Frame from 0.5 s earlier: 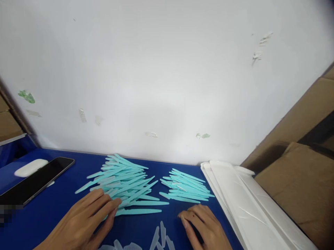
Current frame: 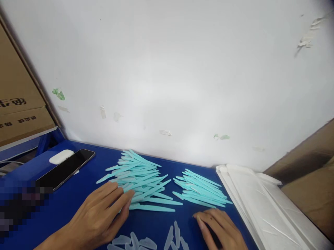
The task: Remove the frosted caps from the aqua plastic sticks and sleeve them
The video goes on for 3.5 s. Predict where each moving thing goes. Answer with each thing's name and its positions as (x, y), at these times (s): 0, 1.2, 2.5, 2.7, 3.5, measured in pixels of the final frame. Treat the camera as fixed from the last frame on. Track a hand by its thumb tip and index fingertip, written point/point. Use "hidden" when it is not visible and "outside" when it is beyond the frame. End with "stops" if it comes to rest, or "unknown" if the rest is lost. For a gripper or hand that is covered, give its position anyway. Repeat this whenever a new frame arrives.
left hand: (126, 197)/(135, 194) outside/(57, 249) outside outside outside/(68, 248)
right hand: (201, 226)/(193, 215) (217, 237)/(224, 223) (223, 246)/(216, 241) (223, 245)/(217, 243) outside/(225, 244)

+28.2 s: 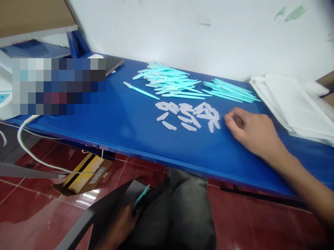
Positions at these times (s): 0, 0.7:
aqua plastic stick with frosted cap: (142, 196) (148, 206)
left hand: (143, 209)/(143, 202) (147, 215)/(147, 212)

